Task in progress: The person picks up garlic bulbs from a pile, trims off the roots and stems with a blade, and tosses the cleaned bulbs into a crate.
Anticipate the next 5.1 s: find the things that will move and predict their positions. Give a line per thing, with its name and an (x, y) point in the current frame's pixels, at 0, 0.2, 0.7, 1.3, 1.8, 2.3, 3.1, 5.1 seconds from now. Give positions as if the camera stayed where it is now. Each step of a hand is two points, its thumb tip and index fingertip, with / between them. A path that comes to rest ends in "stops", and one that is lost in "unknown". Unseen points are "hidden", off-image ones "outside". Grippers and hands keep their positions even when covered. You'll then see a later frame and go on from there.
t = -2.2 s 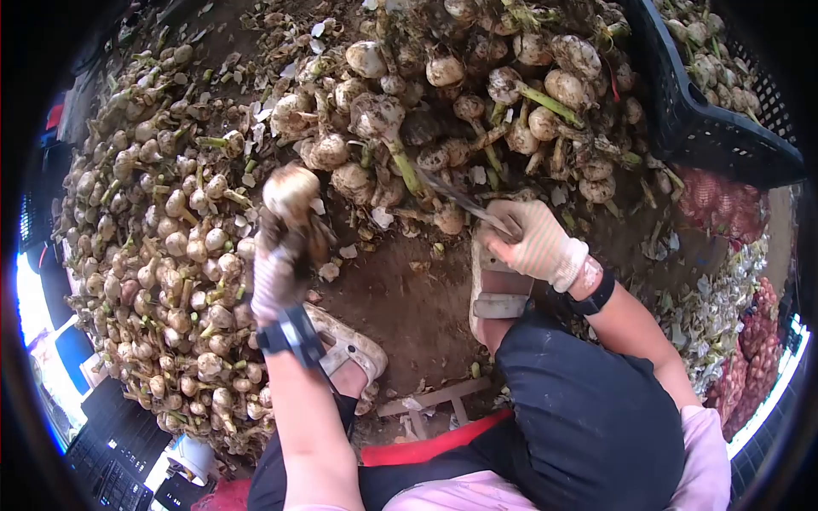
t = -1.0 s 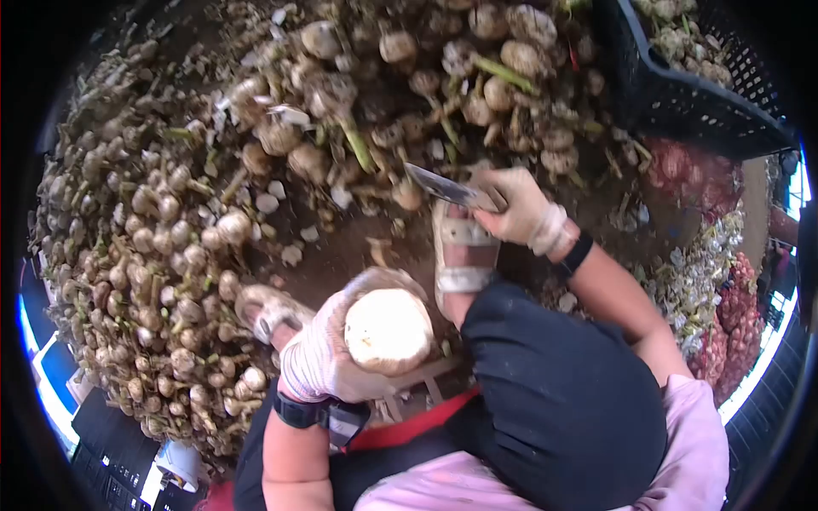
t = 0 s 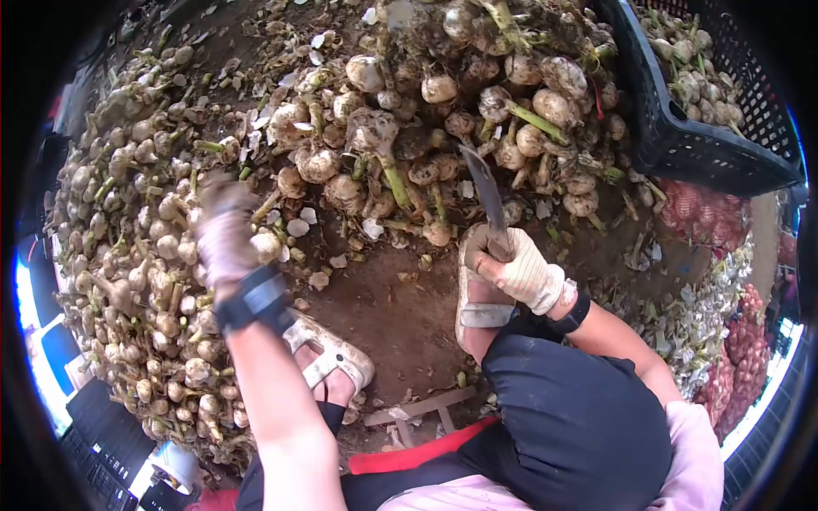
curved knife: (486, 194) (478, 210) (393, 308) (453, 308) (480, 227) (505, 205) (422, 268) (501, 219)
garlic bulb with brown stem: (291, 183) (292, 182) (385, 269) (441, 321) (370, 285) hidden hidden hidden
dirt-speckled garlic bulb: (318, 164) (318, 164) (318, 164) (318, 164) (318, 164) (318, 164) (397, 261) hidden
left hand: (254, 205)/(220, 179) (308, 197)/(265, 177) (410, 308)/(368, 236) (467, 371)/(450, 294) (360, 298)/(356, 241) (125, 317)/(127, 261) (418, 282)/(410, 258) (206, 255)/(199, 216)
right hand: (473, 263)/(473, 262) (470, 267)/(472, 264) (458, 295)/(451, 273) (486, 272)/(481, 257) (482, 275)/(481, 269) (485, 270)/(485, 268) (463, 271)/(458, 252) (491, 258)/(489, 255)

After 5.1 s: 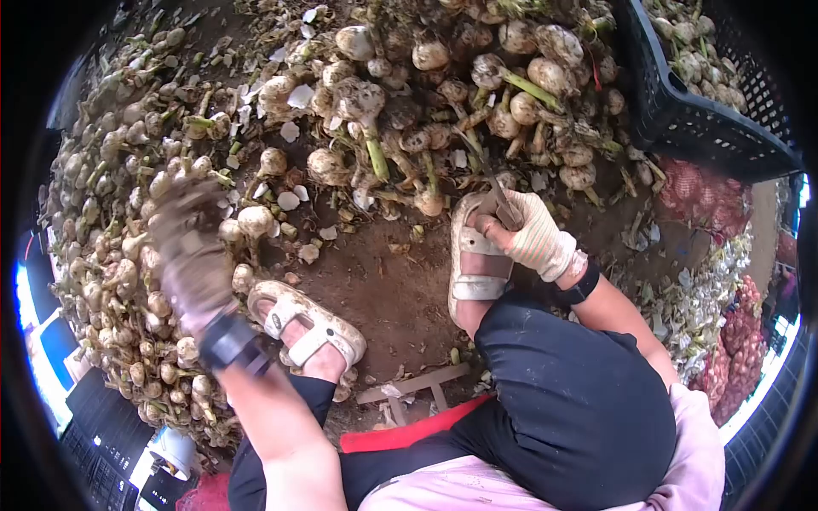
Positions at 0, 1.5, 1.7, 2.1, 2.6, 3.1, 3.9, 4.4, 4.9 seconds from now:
curved knife: (493, 187) (449, 219) (424, 271) (400, 321) (435, 310) (494, 163) (434, 219) (404, 170) (479, 105)
round garlic bulb: (327, 166) (405, 246) (392, 258) (402, 270) (417, 285) hidden hidden hidden hidden
large muddy garlic bulb with green stem: (359, 101) (359, 101) (359, 101) (359, 101) (359, 101) (359, 101) (331, 218) (421, 229) (428, 224)
left hand: (191, 226)/(185, 188) (425, 275)/(395, 216) (382, 268)/(397, 243) (420, 299)/(396, 244) (456, 325)/(428, 263) (123, 252)/(149, 212) (365, 248)/(316, 192) (451, 261)/(407, 207) (444, 249)/(424, 214)
right hand: (483, 226)/(481, 224) (473, 245)/(476, 237) (474, 267)/(474, 247) (465, 275)/(462, 261) (463, 257)/(452, 248) (485, 219)/(485, 216) (464, 242)/(463, 224) (433, 254)/(420, 200) (446, 199)/(433, 168)

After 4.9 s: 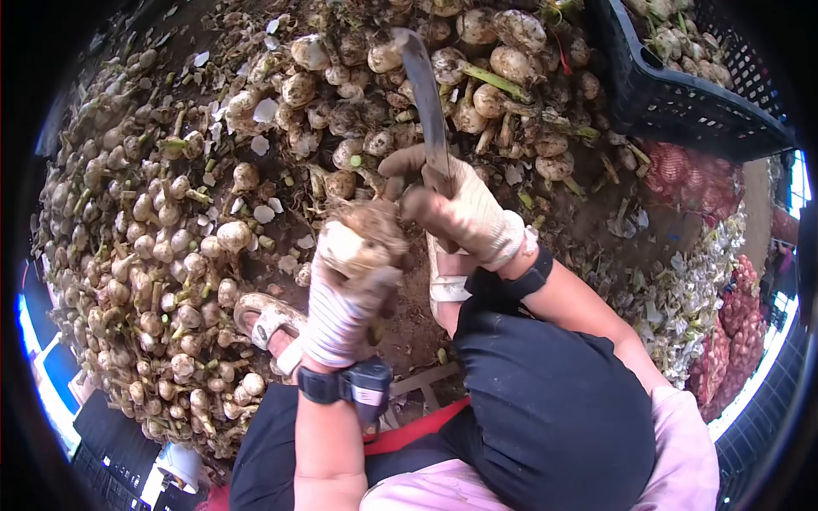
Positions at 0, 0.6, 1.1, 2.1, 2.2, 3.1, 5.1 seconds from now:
curved knife: (428, 105) (378, 153) (394, 133) (341, 256) (341, 288) (353, 285) (377, 310)
large muddy garlic bulb with green stem: (359, 243) (380, 258) (361, 230) (311, 269) (318, 264) (341, 281) (344, 321)
left hand: (397, 259)/(380, 223) (373, 267)/(413, 258) (376, 250)/(331, 213) (339, 284)/(322, 256) (354, 296)/(337, 277) (385, 310)/(342, 275) (372, 361)/(364, 305)
right hand: (397, 207)/(387, 175) (388, 251)/(382, 233) (368, 220)/(372, 209) (394, 272)/(388, 242) (396, 285)/(390, 256) (405, 272)/(391, 254) (405, 282)/(402, 266)

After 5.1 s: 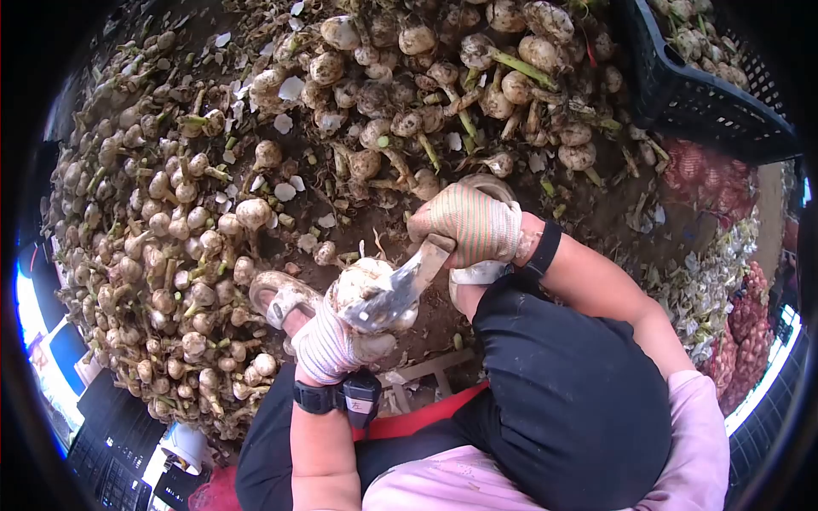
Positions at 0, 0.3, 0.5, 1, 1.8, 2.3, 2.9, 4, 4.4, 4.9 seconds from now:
curved knife: (400, 287) (404, 210) (397, 152) (390, 179) (461, 110) (406, 194) (400, 289) (445, 153) (487, 134) (391, 257)
large muddy garlic bulb with green stem: (371, 294) (359, 330) (285, 262) (272, 257) hidden hidden hidden hidden hidden hidden
brownish garlic bulb: (364, 165) (364, 165) (364, 165) (364, 165) (364, 165) (343, 203) (391, 249) (132, 267) hidden hidden
tan garlic bulb: (426, 185) (426, 185) (426, 185) (426, 185) (426, 185) (426, 185) (426, 185) (426, 185) (432, 181) (381, 222)
left hand: (395, 338)/(390, 281) (333, 298)/(361, 280) (261, 314)/(309, 246) (259, 307)/(255, 220) (227, 181)/(218, 169) (357, 216)/(336, 185) (413, 286)/(390, 228) (107, 290)/(99, 252) (430, 198)/(410, 161) (409, 257)/(384, 203)
right hand: (430, 261)/(428, 244) (435, 234)/(443, 221) (419, 221)/(424, 217) (411, 238)/(413, 238) (443, 190)/(440, 192) (447, 216)/(454, 210) (446, 245)/(430, 224) (449, 220)/(446, 220) (468, 201)/(470, 202) (459, 241)/(459, 217)

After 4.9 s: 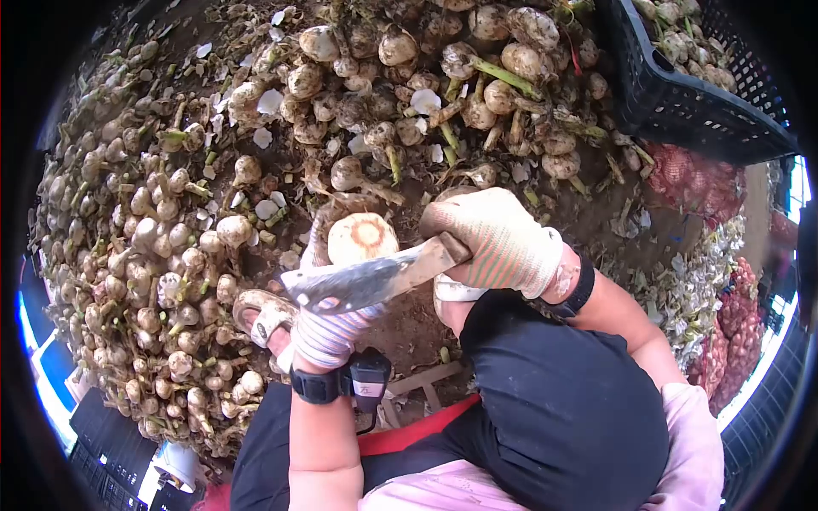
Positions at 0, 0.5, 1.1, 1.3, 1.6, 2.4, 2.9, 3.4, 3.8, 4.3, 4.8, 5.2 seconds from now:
curved knife: (373, 278) (393, 230) (396, 206) (436, 176) (442, 165) (360, 300) (429, 199) (401, 202) (444, 153) (382, 222) (357, 302) (404, 313)
tan garlic bulb: (362, 243) (400, 298) (310, 289) (121, 268) hidden hidden hidden hidden hidden hidden hidden hidden
pale garlic bulb with thick stem: (346, 172) (346, 172) (346, 172) (346, 172) (346, 172) (353, 253) (404, 341) (332, 294) hidden hidden hidden hidden
small garlic bulb: (306, 271) (306, 271) (306, 271) (306, 271) (306, 271) (306, 271) (306, 271) (306, 271) (306, 271) (310, 250) (368, 264) (398, 281)
left hand: (391, 276)/(364, 222) (445, 328)/(400, 246) (283, 281)/(291, 252) (124, 318)/(122, 270) (356, 172)/(315, 168) (380, 286)/(342, 231) (394, 336)/(398, 293) (248, 256)/(292, 274) (215, 258)/(219, 241) (323, 270)/(297, 235) (372, 296)/(353, 251) (411, 307)/(397, 269)
right hand: (442, 259)/(441, 235) (456, 238)/(449, 217) (412, 263)/(417, 258) (440, 248)/(437, 245) (433, 232)/(441, 235) (429, 279)/(428, 252) (452, 224)/(453, 212) (409, 259)/(414, 249) (432, 226)/(433, 231) (413, 254)/(422, 241) (420, 279)/(419, 256) (432, 265)/(419, 254)

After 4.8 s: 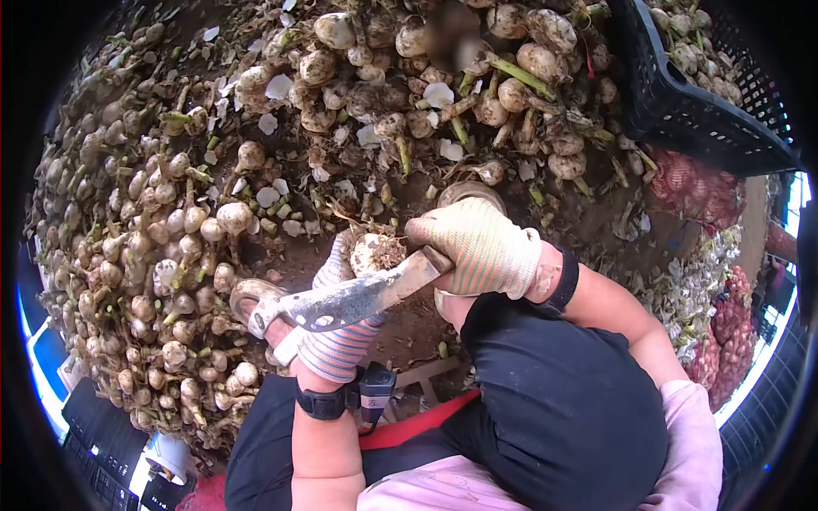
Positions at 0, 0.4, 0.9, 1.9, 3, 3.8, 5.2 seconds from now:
curved knife: (364, 294) (411, 306) (452, 182) (493, 150) (528, 154) (515, 127) hidden
small garlic bulb: (377, 255) (406, 273) (362, 272) hidden hidden hidden hidden
garlic bulb with slim green stem: hidden hidden hidden hidden (355, 111) (404, 162) (775, 139)
left hand: (381, 287)/(363, 241) (420, 300)/(407, 261) (393, 303)/(331, 224) (380, 135)/(341, 126) (388, 113)/(354, 99) (383, 202)/(428, 152) (426, 242)/(411, 212)
right hand: (429, 272)/(430, 249) (441, 259)/(428, 247) (452, 223)/(458, 218) (463, 219)/(466, 223) (493, 205)/(489, 205) (484, 194)/(483, 192) unknown

